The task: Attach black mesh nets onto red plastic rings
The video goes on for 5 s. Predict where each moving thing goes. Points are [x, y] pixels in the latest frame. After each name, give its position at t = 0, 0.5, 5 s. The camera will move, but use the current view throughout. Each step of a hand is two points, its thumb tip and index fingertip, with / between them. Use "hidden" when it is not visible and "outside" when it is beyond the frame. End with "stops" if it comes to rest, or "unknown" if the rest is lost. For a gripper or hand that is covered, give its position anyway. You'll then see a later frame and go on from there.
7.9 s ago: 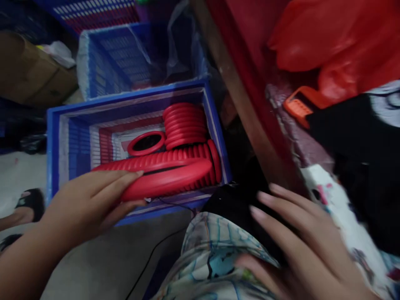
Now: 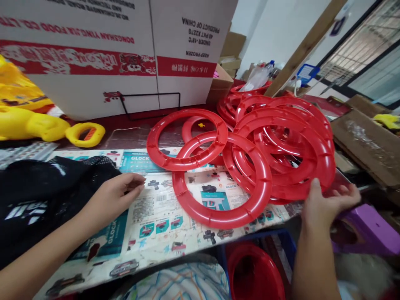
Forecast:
red plastic ring: [222, 179] [222, 179] [89, 143]
left hand: [145, 184]/[145, 181] [137, 190]/[144, 195] [93, 217]/[107, 204]

